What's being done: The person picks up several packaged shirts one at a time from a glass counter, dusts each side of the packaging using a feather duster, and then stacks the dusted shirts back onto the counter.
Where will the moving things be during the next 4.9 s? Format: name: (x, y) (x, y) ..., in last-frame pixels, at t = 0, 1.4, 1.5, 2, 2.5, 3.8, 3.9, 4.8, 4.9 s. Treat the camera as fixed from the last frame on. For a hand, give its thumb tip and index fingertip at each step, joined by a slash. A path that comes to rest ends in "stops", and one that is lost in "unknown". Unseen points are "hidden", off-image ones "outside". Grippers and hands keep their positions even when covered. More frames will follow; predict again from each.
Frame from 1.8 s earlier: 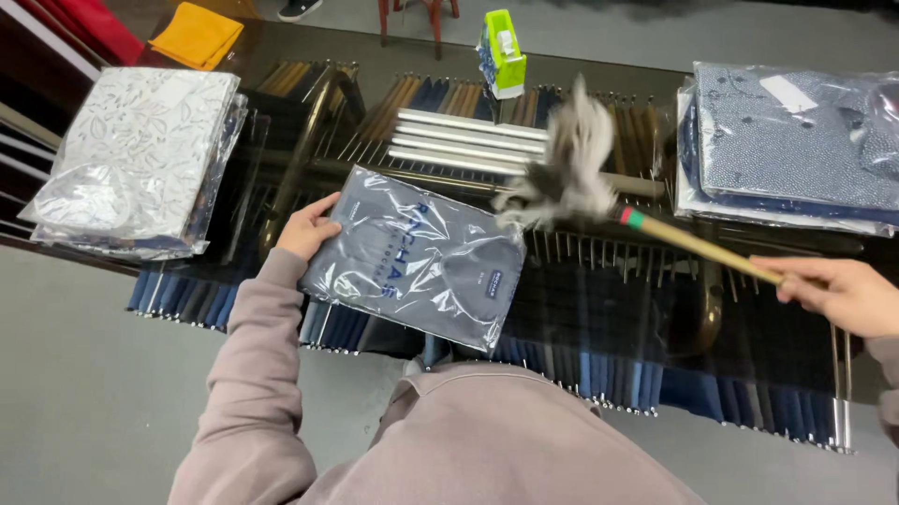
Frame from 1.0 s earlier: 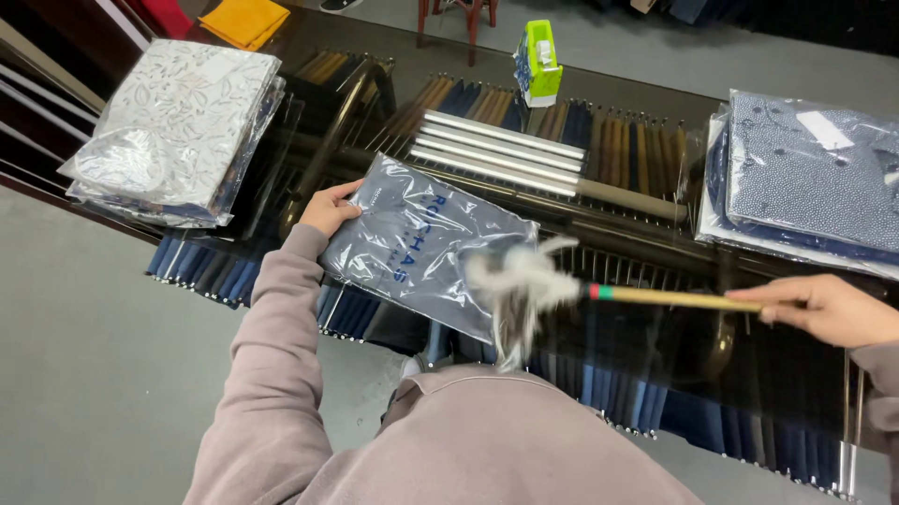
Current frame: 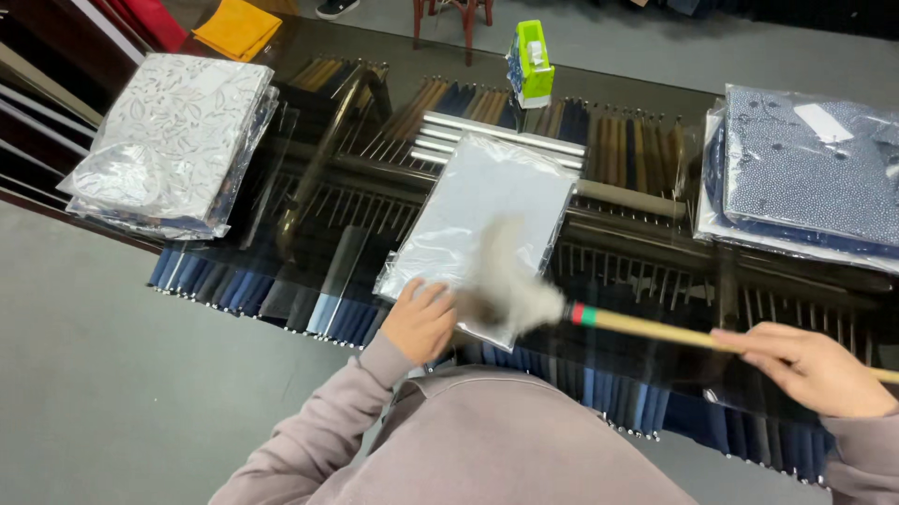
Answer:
feather duster with wooden handle: (607, 320) (626, 302) (646, 205) (502, 166) (474, 174) (533, 175) stops
packaged gray-blue Rochas shirt: (480, 231) (446, 245) (435, 252) (386, 263) (377, 214) (588, 213) (692, 172) (788, 156) (788, 156)
left hand: (450, 318)/(464, 308) (390, 319)/(405, 289) (370, 315)/(397, 289) (274, 261)/(288, 250) (299, 242)/(302, 228) (526, 185)/(527, 154) (632, 158)/(631, 135) (695, 157)/(686, 153) (642, 213)/(650, 215)
right hand: (755, 350)/(722, 319) (781, 334)/(753, 316) (798, 245)/(769, 227) (571, 243)/(564, 222) (538, 294)/(537, 276) (747, 276)/(777, 232) (860, 243)/(884, 200) outside (876, 273)/(875, 258)

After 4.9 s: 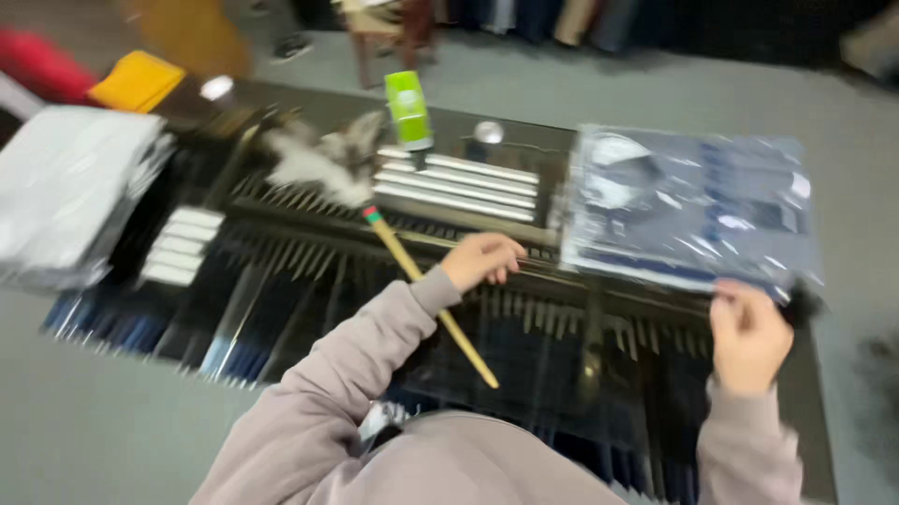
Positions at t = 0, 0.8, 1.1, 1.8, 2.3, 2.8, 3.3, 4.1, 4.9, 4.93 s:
feather duster with wooden handle: (379, 226) (317, 234) (322, 227) (337, 227) (213, 223) (113, 271) (183, 290) (366, 378) (400, 268) (399, 277)
packaged white leaf-print shirt: (67, 185) (152, 190) (137, 198) (176, 125) (347, 266) (344, 266) (347, 270) (336, 249) (315, 267) (314, 267)
left hand: (509, 252)/(520, 254) (34, 138)/(54, 141) (124, 118)/(146, 108) outside (173, 280)/(195, 261) (113, 292)/(190, 274) (113, 294)/(193, 273) (194, 291)/(195, 263) (168, 233)/(181, 208) (168, 234)/(181, 209)
right hand: (721, 303)/(719, 289) (438, 329)/(446, 304) (439, 332)/(454, 309) (455, 325)/(460, 309) (398, 291)/(379, 268) (299, 280)/(292, 257) (394, 365)/(365, 335) (548, 474)/(540, 443) (549, 286)/(533, 272) (547, 284)/(532, 271)

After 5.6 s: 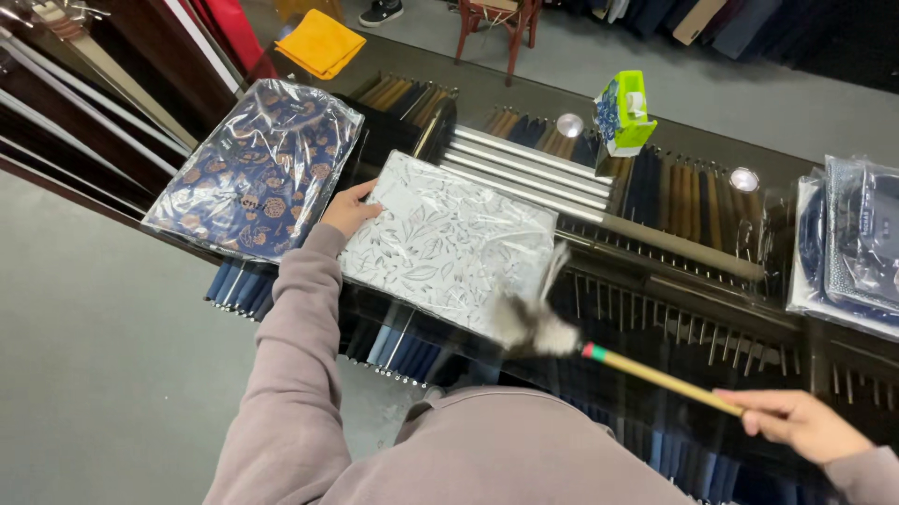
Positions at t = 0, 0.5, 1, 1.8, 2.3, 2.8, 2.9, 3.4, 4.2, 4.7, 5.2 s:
feather duster with wooden handle: (610, 358) (612, 350) (650, 259) (618, 353) (546, 284) (631, 298) (722, 262) (608, 225) (570, 304) (750, 247) (660, 223)
packaged white leaf-print shirt: (449, 247) (450, 249) (447, 257) (498, 251) (499, 255) (496, 257) (486, 269) (268, 413) (239, 400) (375, 234) (485, 256)
left hand: (380, 206)/(384, 179) (383, 207)/(389, 181) (386, 210)/(389, 182) (456, 340)/(478, 336) (459, 365)/(477, 347) (462, 360)/(478, 317) (448, 350)/(473, 327) (150, 416)/(155, 403) (129, 419)/(134, 413) (259, 215)/(263, 196) (407, 221)/(414, 218)
right hand: (751, 407)/(723, 383) (760, 400)/(729, 380) (777, 337)/(754, 315) (767, 392)/(738, 362) (664, 298)/(636, 277) (777, 366)/(757, 339) (832, 382)/(822, 350) (702, 293)/(675, 268) (682, 334)/(660, 313) (771, 357)/(764, 340) unknown

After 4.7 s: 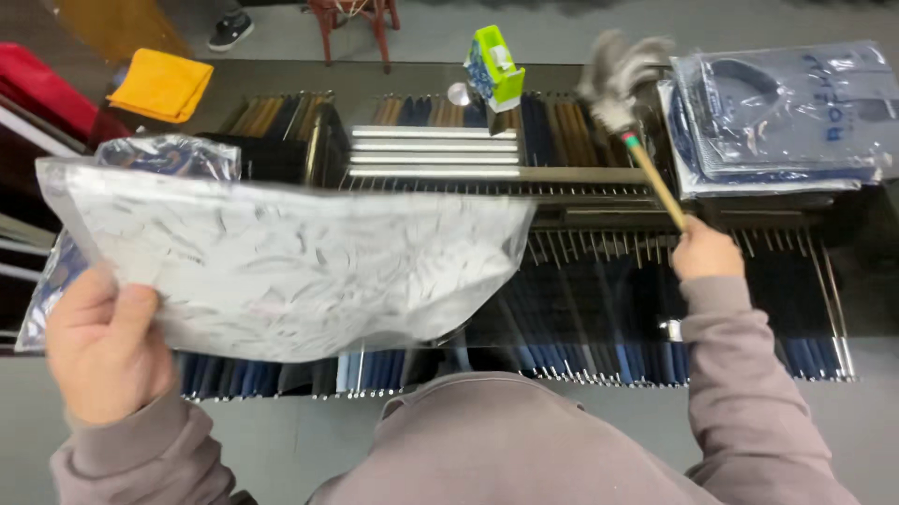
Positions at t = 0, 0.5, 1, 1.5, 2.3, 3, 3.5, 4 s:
feather duster with wooden handle: (638, 151) (559, 156) (490, 161) (483, 156) stops
packaged white leaf-print shirt: (288, 260) (415, 241) (413, 277) (391, 284) (399, 268) (413, 295) (645, 241) (875, 72)
left hand: (146, 284)/(144, 264) (324, 236)/(332, 231) (331, 268)/(313, 257) (401, 304)/(390, 235) (404, 309)/(395, 237) (327, 282)/(322, 257) (502, 226)/(493, 184) (734, 71)/(704, 40)

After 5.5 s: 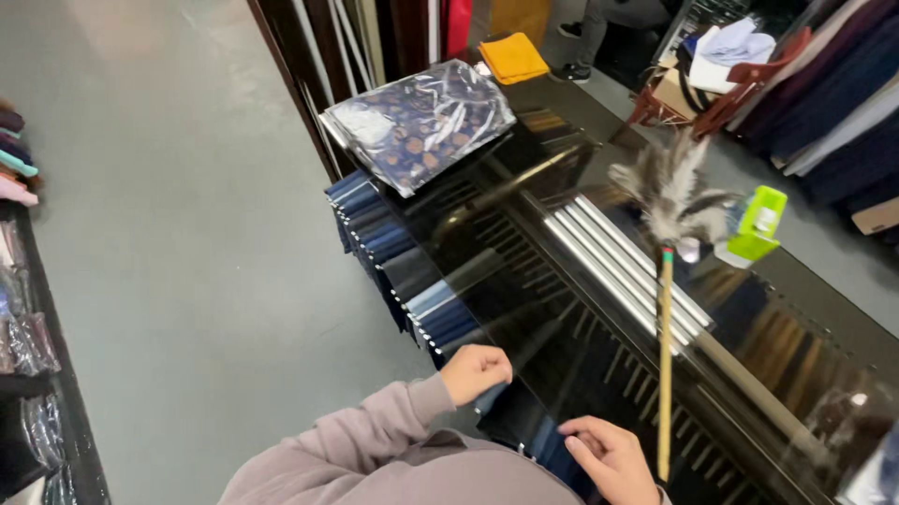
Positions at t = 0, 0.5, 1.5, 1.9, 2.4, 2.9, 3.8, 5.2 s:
feather duster with wooden handle: (667, 275) (667, 275) (667, 275) (667, 278) (574, 305) (566, 282) (630, 290) (654, 403)
packaged navy shirt with copper pattern: (419, 123) (437, 143) (487, 285) (522, 304) (566, 342) (570, 345) (544, 324) (545, 316)
left hand: (506, 371)/(507, 382) (379, 273)/(382, 280) (404, 226)/(415, 227) (444, 240)/(458, 234) (479, 303)/(490, 303) (476, 303)/(488, 300) (455, 243)/(498, 276) (482, 275)/(499, 259)
right hand: (569, 438)/(561, 434) (463, 165)/(468, 169) (499, 343)/(501, 341) (669, 411)/(686, 411) (727, 402)/(718, 375) (744, 342)/(722, 309) (707, 426)/(688, 368) outside

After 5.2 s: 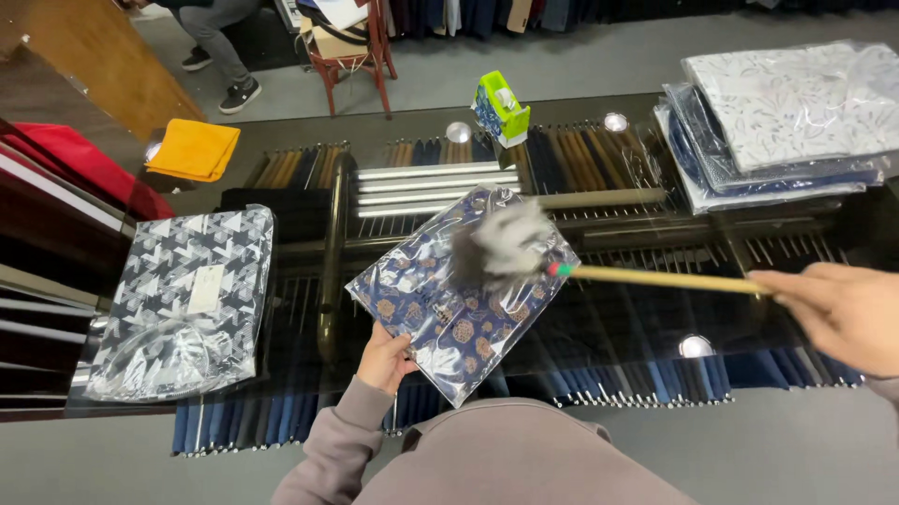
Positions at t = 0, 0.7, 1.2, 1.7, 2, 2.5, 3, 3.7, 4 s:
feather duster with wooden handle: (597, 274) (605, 220) (589, 207) (619, 279) (614, 297) (612, 257) (640, 189) (489, 274) (489, 240)
packaged navy shirt with copper pattern: (461, 292) (434, 276) (434, 272) (429, 267) (428, 267) (429, 290) (472, 180) (450, 279) (444, 288)
left hand: (408, 333)/(400, 305) (355, 274)/(351, 254) (355, 276)/(350, 254) (354, 272)/(347, 250) (357, 273)/(352, 251) (359, 277)/(359, 255) (410, 230)/(418, 186) (456, 379)/(470, 358) (454, 379)/(466, 359)
right hand: (797, 288)/(766, 259) (738, 215)/(709, 215) (710, 198)/(681, 196) (747, 275)/(715, 271) (741, 272)/(708, 268) (738, 230)/(707, 232) (729, 272)/(713, 250) (612, 267)/(584, 253) (616, 280)/(589, 260)

